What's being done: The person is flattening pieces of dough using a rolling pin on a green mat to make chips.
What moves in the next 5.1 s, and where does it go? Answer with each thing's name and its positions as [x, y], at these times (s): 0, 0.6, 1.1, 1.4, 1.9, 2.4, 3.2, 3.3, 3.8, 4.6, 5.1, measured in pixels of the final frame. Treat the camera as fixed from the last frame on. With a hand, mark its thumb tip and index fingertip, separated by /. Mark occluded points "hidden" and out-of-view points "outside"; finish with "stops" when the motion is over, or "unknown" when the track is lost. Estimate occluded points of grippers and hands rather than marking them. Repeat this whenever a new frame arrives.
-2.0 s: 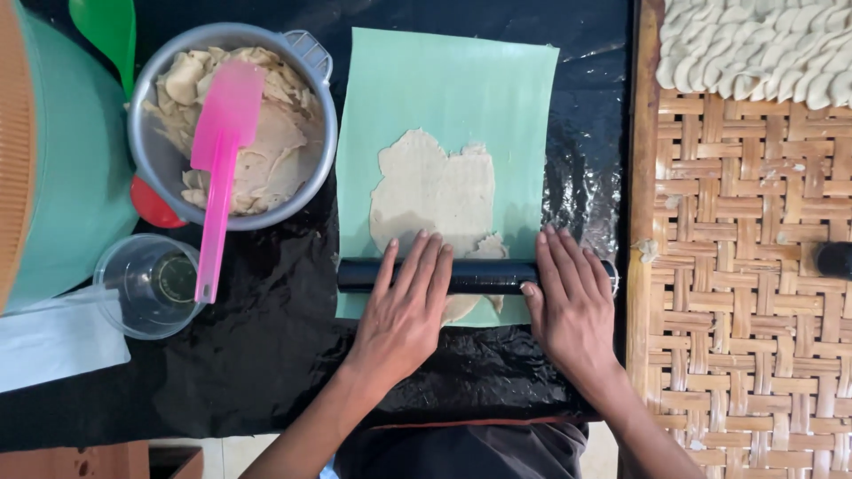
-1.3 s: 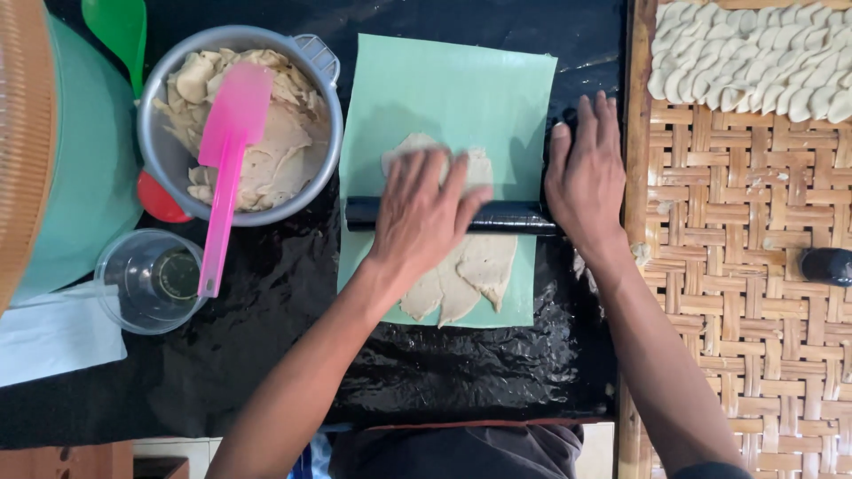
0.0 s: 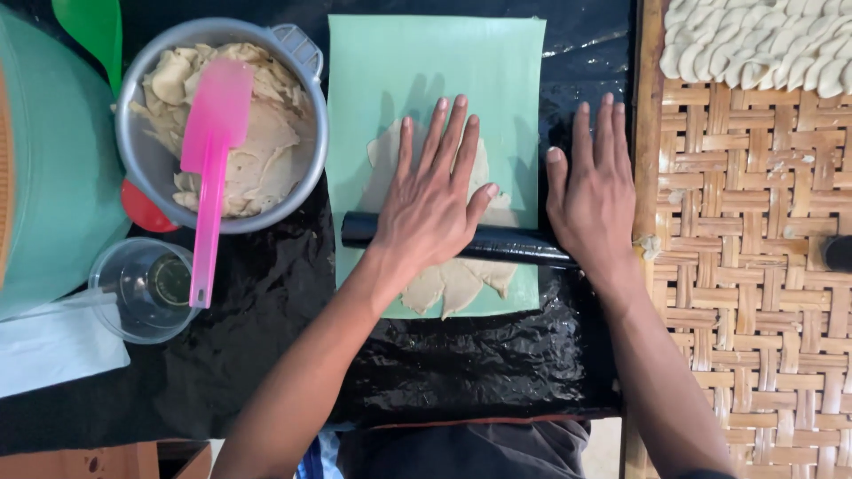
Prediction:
black rolling pin: [477, 242] [473, 296] [477, 282] [478, 266] [478, 227] [483, 268] [487, 194] [488, 192] [492, 229] [480, 256] [481, 250]
green mat: [435, 166] [435, 166] [435, 166] [435, 166] [435, 166] [435, 166] [435, 166] [435, 166] [451, 205] [443, 214] [443, 214]
flattened dough sheet: [441, 217] [441, 217] [441, 217] [441, 217] [441, 217] [441, 217] [441, 217] [441, 217] [456, 260] stops
left hand: [493, 186]/[471, 119] [466, 317]/[457, 263] [459, 305]/[456, 267] [476, 271]/[449, 215] [478, 170]/[447, 105] [455, 289]/[459, 253] [485, 114]/[448, 46] [486, 94]/[452, 31] [473, 245]/[478, 198] [486, 263]/[466, 200] [484, 264]/[464, 202]
right hand: [553, 156]/[585, 110] [520, 299]/[556, 243] [527, 303]/[550, 253] [523, 269]/[551, 213] [541, 156]/[571, 101] [544, 277]/[565, 240] [546, 104]/[573, 52] [544, 80]/[579, 24] [553, 108]/[568, 69] [527, 258]/[559, 206] [531, 243]/[568, 187]

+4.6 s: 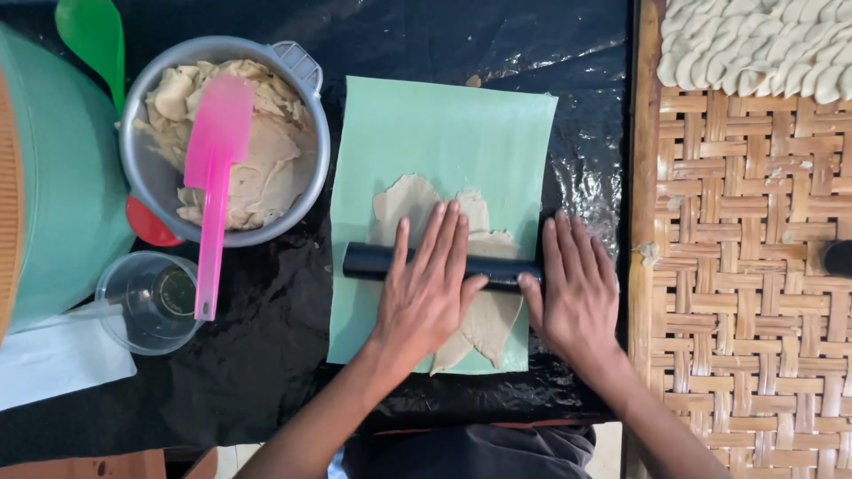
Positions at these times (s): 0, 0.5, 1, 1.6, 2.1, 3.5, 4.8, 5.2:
black rolling pin: [477, 271] [477, 266] [477, 255] [482, 224] [484, 240] [480, 261] [480, 201] [480, 163]
left hand: [482, 278]/[461, 217] [481, 279]/[459, 219] [476, 248]/[452, 191] [486, 175]/[452, 108] [458, 253]/[452, 206] [457, 284]/[449, 243] [477, 172]/[449, 110] [487, 127]/[462, 86]
right hand: [523, 273]/[553, 221] [526, 258]/[561, 202] [517, 253]/[552, 202] [540, 171]/[574, 123] [531, 260]/[547, 217] [525, 270]/[541, 236] [524, 181]/[543, 128] [531, 102]/[536, 79]

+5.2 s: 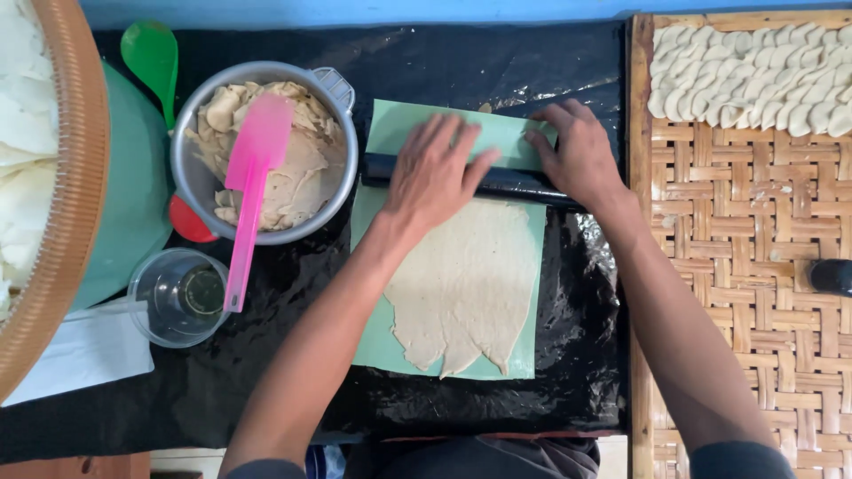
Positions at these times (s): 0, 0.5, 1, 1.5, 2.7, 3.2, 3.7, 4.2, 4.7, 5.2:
black rolling pin: [486, 182] [489, 227] [481, 284] [484, 229] [476, 296] [370, 197] [372, 199] [349, 213] stops
green mat: [453, 239] [482, 176] [477, 169] [477, 169] [477, 169] [479, 170] [526, 222] [518, 210] stops
flattened dough sheet: [461, 271] [483, 210] [476, 203] [476, 203] [476, 203] [485, 212] [534, 254] [525, 242] stops
pink spatula: [254, 184] [254, 184] [254, 184] [254, 184] [254, 184] [254, 184] [254, 184] [214, 160] [198, 190] [231, 192]
gray bowl of dough: [264, 153] [264, 153] [264, 153] [264, 153] [264, 153] [264, 153] [264, 153] [264, 153] [254, 144] [249, 140]
left hand: [493, 151]/[472, 116] [472, 250]/[470, 207] [476, 292]/[464, 231] [482, 154]/[457, 99] [433, 319]/[432, 281] [365, 270]/[331, 245] [365, 262]/[331, 241] [207, 217]/[194, 196] [190, 206]/[182, 195] [230, 197]/[229, 208]
right hand: [532, 133]/[537, 115] [583, 79]/[590, 45] [532, 283]/[545, 236] [571, 148]/[591, 117] [620, 324]/[626, 291] [559, 302]/[559, 280] [620, 329]/[630, 308] [395, 243]/[398, 214] [316, 182]/[340, 134] [312, 179]/[342, 126]

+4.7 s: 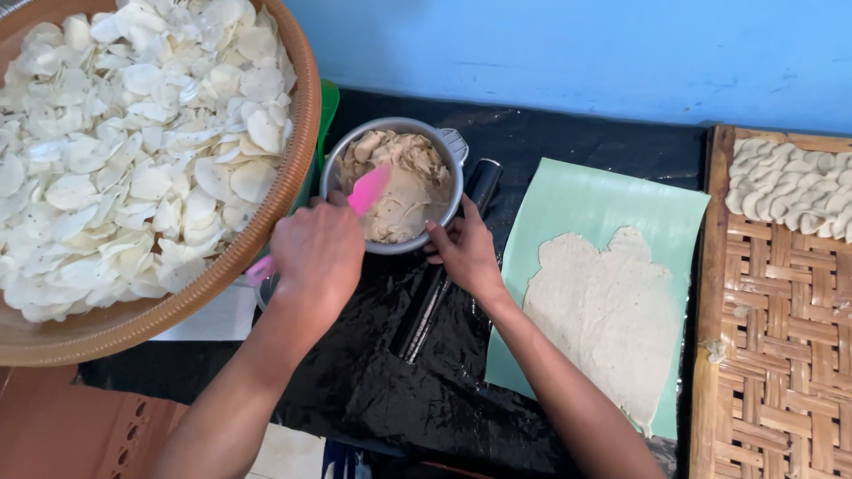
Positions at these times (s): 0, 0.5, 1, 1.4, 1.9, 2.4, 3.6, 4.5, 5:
pink spatula: [343, 210] [359, 218] [368, 221] [377, 213] [380, 218] [378, 216] [485, 346] [499, 370] [534, 356]
gray bowl of dough: [391, 185] [388, 181] [386, 179] [387, 180] [387, 180] [389, 179] [408, 181] stops
small lump of dough: hidden hidden hidden hidden [432, 198] [433, 195] [509, 282] [522, 308] [521, 319]
left hand: [339, 221]/[333, 211] [361, 221]/[355, 230] [382, 213]/[384, 217] [386, 209]/[386, 214] [394, 203]/[384, 219] [387, 200]/[379, 218] [496, 402]/[483, 335] [496, 424]/[496, 361] [533, 396]/[528, 345]
right hand: [429, 224]/[453, 191] [426, 221]/[457, 185] [426, 222]/[456, 182] [428, 223]/[451, 181] [429, 223]/[450, 182] [431, 223]/[451, 183] [551, 401]/[552, 374] [551, 395]/[557, 394] [550, 399]/[554, 395]

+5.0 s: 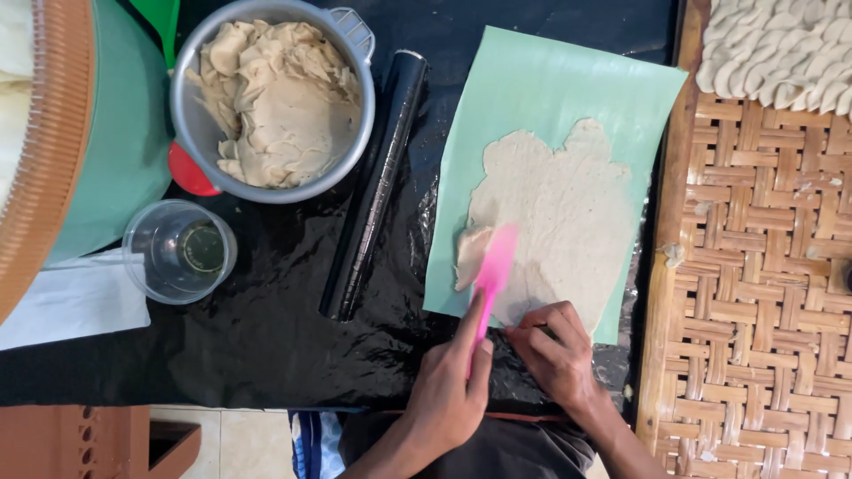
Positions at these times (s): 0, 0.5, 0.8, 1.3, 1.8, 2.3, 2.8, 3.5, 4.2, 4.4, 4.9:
black rolling pin: [374, 185] [374, 185] [374, 185] [374, 185] [374, 185] [470, 216] [487, 247] [504, 196] [487, 231] [501, 248] [485, 278]
pink spatula: [487, 295] [441, 300] [466, 311] [374, 209] [303, 142] stops
left hand: [488, 344]/[480, 286] [436, 318]/[449, 331] [460, 351]/[458, 342] [385, 275]/[365, 239] [382, 261]/[366, 230] [427, 289]/[405, 239] [459, 271]/[452, 211] [502, 133]/[470, 78] [467, 260]/[463, 210] [466, 271]/[473, 227] [448, 315]/[453, 256]
right hand: [510, 332]/[514, 330] [514, 332]/[516, 331] [513, 328]/[517, 332] [519, 331]/[532, 318] [508, 338]/[506, 326] [519, 319]/[534, 315] [515, 265]/[543, 207] [571, 108]/[613, 65] [562, 190]/[587, 160] [553, 227]/[592, 181] [537, 302]/[573, 248]

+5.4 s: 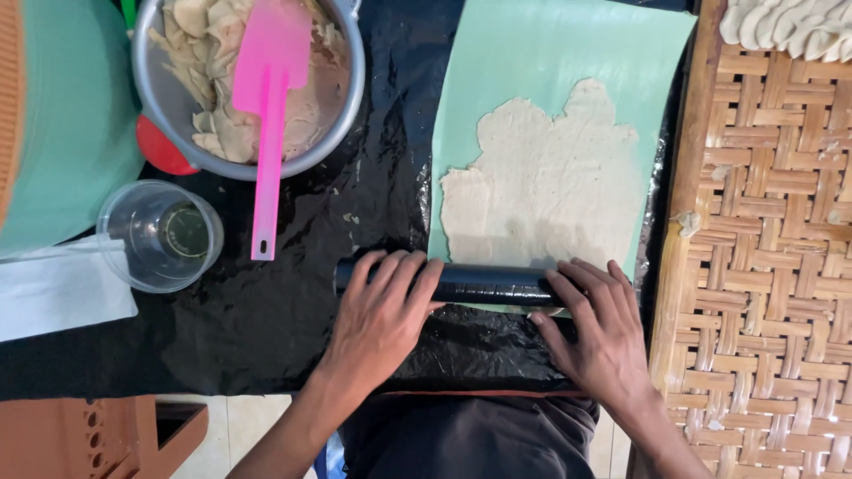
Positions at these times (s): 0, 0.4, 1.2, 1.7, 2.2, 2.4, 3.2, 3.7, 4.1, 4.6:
black rolling pin: [482, 285] [504, 295] [474, 234] [511, 273] [513, 239] [519, 222] [521, 210] [513, 254] [523, 207] [533, 152]
left hand: [438, 301]/[436, 260] [473, 331]/[450, 290] [456, 280]/[423, 232] [470, 298]/[467, 258] [491, 233]/[468, 172] [495, 193]/[474, 129] [486, 171]/[457, 108] [457, 274]/[445, 236] [475, 182]/[449, 123] [489, 68]/[465, 12]
right hand: [535, 313]/[554, 272] [548, 298]/[558, 257] [484, 141]/[508, 78] [565, 256]/[586, 212] [554, 220]/[582, 163] [565, 177]/[591, 121] [548, 159]/[566, 102] [533, 267]/[563, 214] [540, 177]/[560, 120] [548, 42]/outside

